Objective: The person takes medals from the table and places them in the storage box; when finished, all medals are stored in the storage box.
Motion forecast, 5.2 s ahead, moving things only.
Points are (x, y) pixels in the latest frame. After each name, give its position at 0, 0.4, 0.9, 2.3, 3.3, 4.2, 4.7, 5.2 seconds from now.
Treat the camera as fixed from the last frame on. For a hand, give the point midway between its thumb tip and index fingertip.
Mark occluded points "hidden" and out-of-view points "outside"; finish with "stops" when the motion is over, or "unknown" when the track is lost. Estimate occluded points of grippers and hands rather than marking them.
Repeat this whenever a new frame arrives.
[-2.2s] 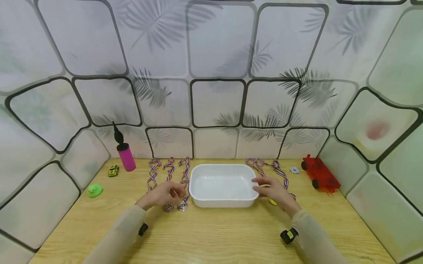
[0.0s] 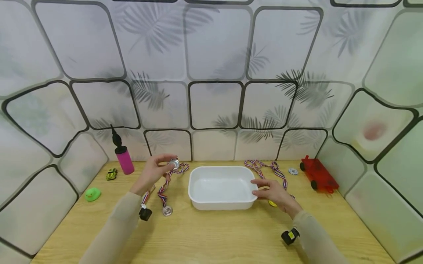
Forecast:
silver medal with striped ribbon: (174, 164) (176, 149) (178, 138) (195, 126) (217, 164) (234, 175) (239, 179) (241, 186)
left hand: (176, 161) (178, 147) (181, 135) (198, 125) (221, 163) (235, 173) (239, 179) (240, 184)

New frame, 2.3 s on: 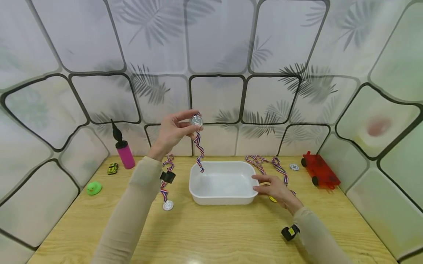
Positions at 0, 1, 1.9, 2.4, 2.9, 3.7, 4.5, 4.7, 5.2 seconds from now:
silver medal with striped ribbon: (196, 121) (218, 159) (235, 170) (240, 175) (242, 181) (243, 184) stops
left hand: (200, 120) (222, 159) (236, 168) (240, 175) (241, 179) (239, 178) (223, 168) (211, 164) (188, 168)

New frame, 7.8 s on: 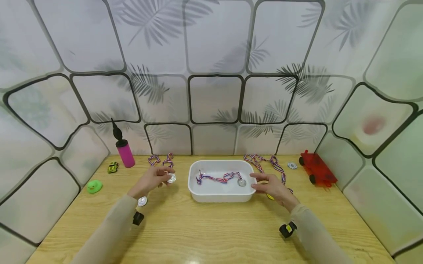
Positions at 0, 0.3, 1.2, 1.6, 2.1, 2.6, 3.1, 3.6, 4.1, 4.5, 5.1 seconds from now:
silver medal with striped ribbon: (171, 178) (173, 167) (176, 140) (178, 128) (187, 119) (194, 130) (201, 148) (214, 155) (224, 163) (230, 169) (231, 176)
left hand: (173, 174) (176, 163) (178, 135) (180, 124) (187, 114) (197, 126) (204, 145) (217, 152) (227, 160) (230, 166) (231, 175)

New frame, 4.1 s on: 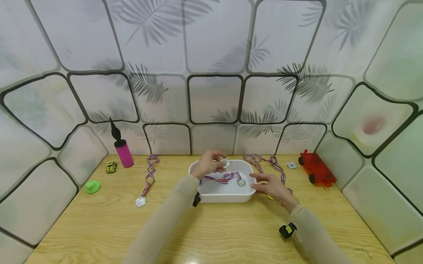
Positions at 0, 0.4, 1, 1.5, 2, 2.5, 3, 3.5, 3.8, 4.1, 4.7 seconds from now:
silver medal with striped ribbon: (224, 163) (229, 169) (231, 177) (231, 181) stops
left hand: (226, 160) (230, 166) (231, 175) (229, 180) (230, 181) (228, 174) (219, 169) (201, 168) (191, 168) (179, 167) (159, 175)

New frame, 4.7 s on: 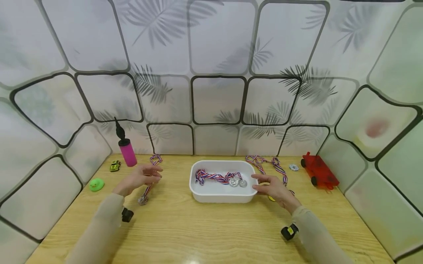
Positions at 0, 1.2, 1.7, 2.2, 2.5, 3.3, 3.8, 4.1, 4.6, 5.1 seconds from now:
silver medal with striped ribbon: (143, 200) (144, 199) (148, 196) (153, 185) (159, 177) (173, 152) (176, 147) (177, 140) (180, 128) (191, 117)
left hand: (161, 174) (148, 199) (152, 197) (157, 179) (164, 171) (176, 152) (180, 145) (180, 140) (183, 125) (193, 115)

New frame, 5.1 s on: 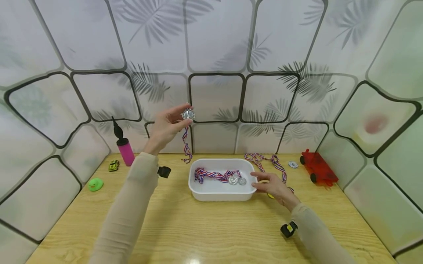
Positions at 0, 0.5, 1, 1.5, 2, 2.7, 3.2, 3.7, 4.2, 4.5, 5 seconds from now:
silver medal with striped ribbon: (188, 116) (192, 128) (207, 145) (219, 157) (220, 167) (222, 178) stops
left hand: (191, 113) (195, 127) (211, 143) (223, 156) (223, 166) (224, 176) (226, 178) (224, 175) (216, 168) (213, 167) (200, 168)
right hand: (251, 179) (251, 179) (251, 179) (251, 178) (251, 178) (251, 179) (251, 179) (251, 178) (252, 178) (255, 177) (268, 179)

